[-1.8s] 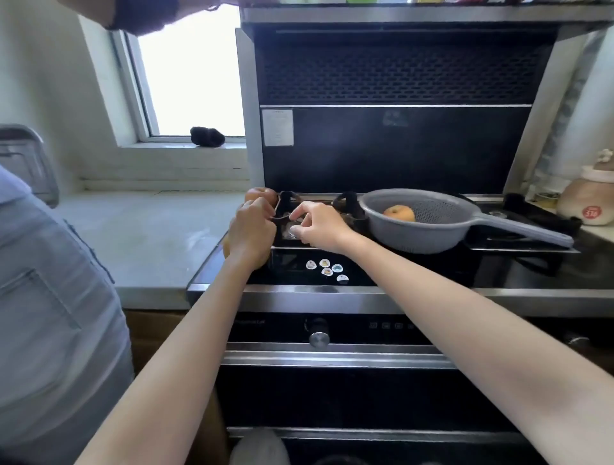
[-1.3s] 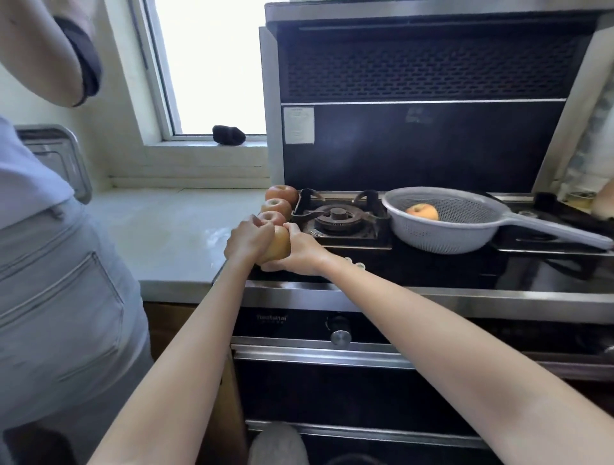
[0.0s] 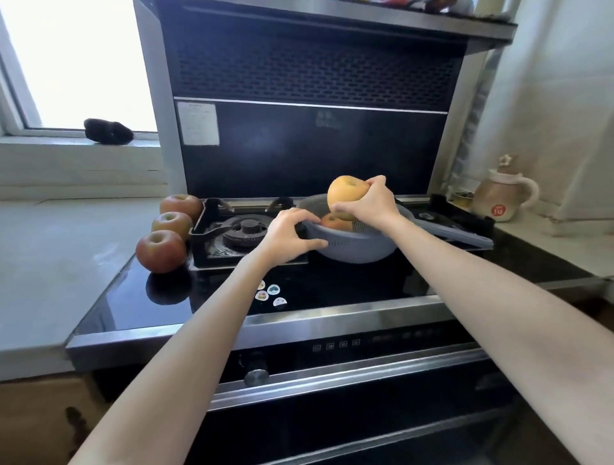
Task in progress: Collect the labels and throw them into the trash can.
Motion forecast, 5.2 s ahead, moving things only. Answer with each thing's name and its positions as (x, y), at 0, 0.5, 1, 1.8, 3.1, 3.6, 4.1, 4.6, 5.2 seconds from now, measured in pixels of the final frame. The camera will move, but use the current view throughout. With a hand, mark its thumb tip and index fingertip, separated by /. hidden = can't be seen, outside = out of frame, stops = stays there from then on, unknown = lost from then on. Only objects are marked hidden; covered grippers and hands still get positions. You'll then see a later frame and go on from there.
yellow apple: (347, 195) (367, 217) (363, 222) stops
red apple: (161, 251) (161, 251) (161, 251) (161, 251) (236, 194) (324, 200) (338, 223) stops
left hand: (323, 245)/(320, 227) (332, 235)/(321, 228) (332, 236)/(323, 228) (242, 210)/(240, 210) (254, 214)/(220, 176) (309, 229)/(300, 215) (314, 227)/(309, 220) (316, 226)/(309, 220) (271, 211)/(269, 208)
right hand: (331, 207)/(364, 183) (352, 229)/(385, 199) (350, 232)/(376, 209) (251, 200)/(257, 210) (226, 198)/(253, 173) (304, 193)/(337, 190) (313, 224)/(330, 231) (316, 218)/(337, 222) (318, 198)/(326, 212)

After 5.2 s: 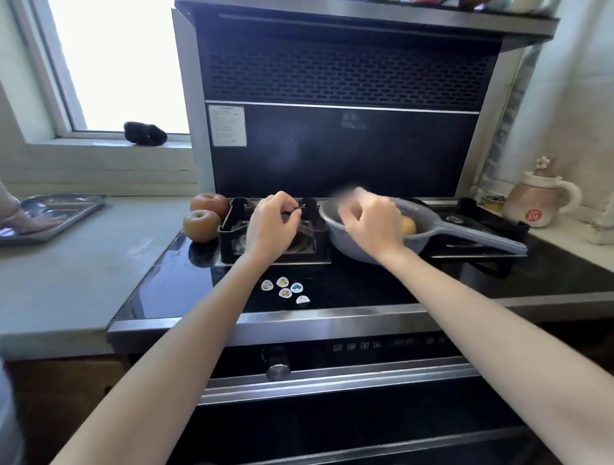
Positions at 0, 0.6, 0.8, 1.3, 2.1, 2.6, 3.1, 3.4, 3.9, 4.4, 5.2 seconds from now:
yellow-red apple: (202, 225) (202, 222) (205, 222) (197, 203) (340, 194) (401, 216) (391, 221) (391, 224) (386, 231) (385, 231) (391, 233)
left hand: (297, 211)/(295, 208) (211, 220)/(193, 209) (222, 229)/(195, 213) (215, 206)/(181, 195) (356, 208)/(331, 175) (418, 229)/(396, 204) (400, 231)/(402, 219) (375, 232)/(373, 221) (369, 231)/(374, 231) (368, 222)/(368, 219) (232, 179)/(233, 176)
right hand: (343, 199)/(351, 213) (282, 223)/(294, 238) (285, 223)/(297, 237) (291, 224)/(303, 239) (388, 227)/(395, 242) (421, 229)/(422, 222) (409, 211)/(408, 221) (386, 219)/(406, 224) (376, 235)/(389, 228) (378, 217)/(390, 227) (254, 180)/(258, 199)

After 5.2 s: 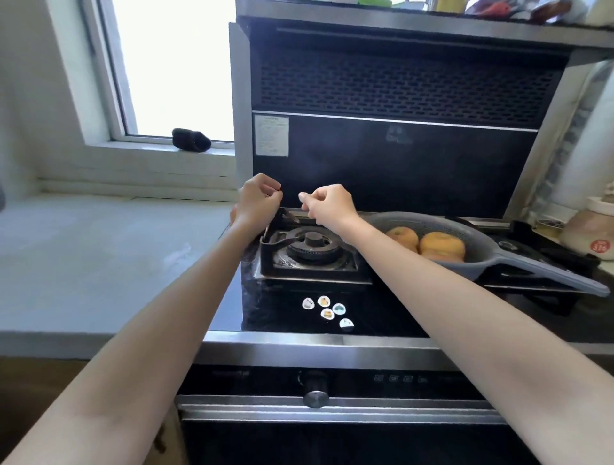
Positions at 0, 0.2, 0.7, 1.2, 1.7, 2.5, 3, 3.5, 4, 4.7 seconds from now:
large red apple: (237, 214) (256, 220) (252, 217) (247, 200) (320, 173) (433, 215) (427, 225) (428, 226) (434, 236) (434, 236)
left hand: (278, 191)/(280, 188) (258, 201)/(255, 193) (265, 220)/(245, 197) (263, 207)/(236, 186) (339, 183)/(309, 150) (451, 225)/(414, 194) (441, 228)/(411, 201) (414, 210)/(410, 202) (375, 214)/(377, 215) (336, 275)/(336, 284)
right hand: (302, 193)/(303, 213) (281, 195)/(284, 210) (275, 200)/(279, 208) (289, 195)/(293, 202) (337, 169)/(350, 169) (439, 198)/(443, 209) (434, 205)/(442, 217) (436, 204)/(443, 216) (419, 208)/(420, 225) (350, 272)/(353, 287)

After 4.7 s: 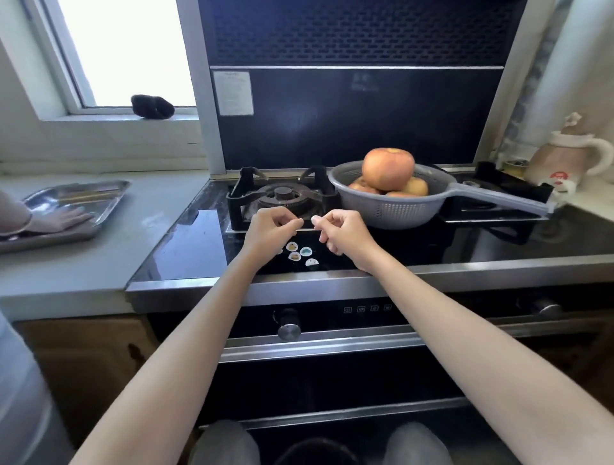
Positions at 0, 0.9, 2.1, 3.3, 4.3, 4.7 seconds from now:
white sticker with yellow picture: (292, 246) (292, 246) hidden (276, 210) (278, 206) (284, 224)
white sticker with teal picture: (306, 251) (304, 252) (300, 228) (309, 205) (310, 221) (320, 212)
white sticker with orange picture: (295, 256) (295, 256) (296, 257) (276, 250) (278, 222) (279, 208)
white sticker with dark marks: (312, 262) (312, 262) (311, 262) (304, 240) (314, 241) (321, 235)
left hand: (300, 221)/(300, 229) (295, 245)/(299, 238) (300, 251)/(301, 248) (276, 240)/(279, 206) (283, 218)/(280, 204) (275, 206)/(277, 210)
right hand: (313, 216)/(317, 230) (301, 253)/(302, 251) (306, 261)/(299, 228) (309, 235)/(312, 203) (317, 227)/(311, 219) (328, 212)/(323, 213)

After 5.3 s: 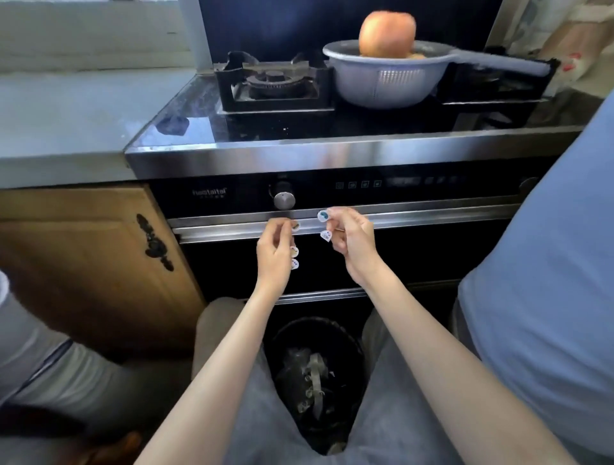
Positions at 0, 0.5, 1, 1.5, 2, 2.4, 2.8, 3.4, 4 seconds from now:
white sticker with gray picture: (295, 264) (307, 337) hidden hidden hidden hidden hidden hidden hidden
white sticker with yellow picture: (295, 251) (303, 324) hidden hidden hidden hidden hidden hidden hidden
white sticker with teal picture: (323, 216) (318, 311) (320, 345) hidden hidden hidden hidden hidden hidden
white sticker with orange picture: (295, 225) (305, 310) (310, 346) hidden hidden hidden hidden hidden hidden
white sticker with dark marks: (326, 235) (326, 318) (330, 344) hidden hidden hidden hidden hidden hidden
left hand: (288, 222)/(298, 227) (301, 311)/(307, 311) (313, 343)/(312, 344) (310, 346)/(310, 343) (308, 350)/(310, 351) (310, 350)/(311, 350) (305, 345)/(309, 355) (306, 344)/(308, 344) (313, 352)/(314, 351)
right hand: (327, 211)/(326, 217) (319, 309)/(318, 310) (319, 343)/(325, 344) (320, 352)/(324, 350) (320, 350)/(316, 351) (319, 357)/(318, 353) (323, 347)/(319, 351) (320, 352)/(323, 342) (318, 348)/(322, 344)

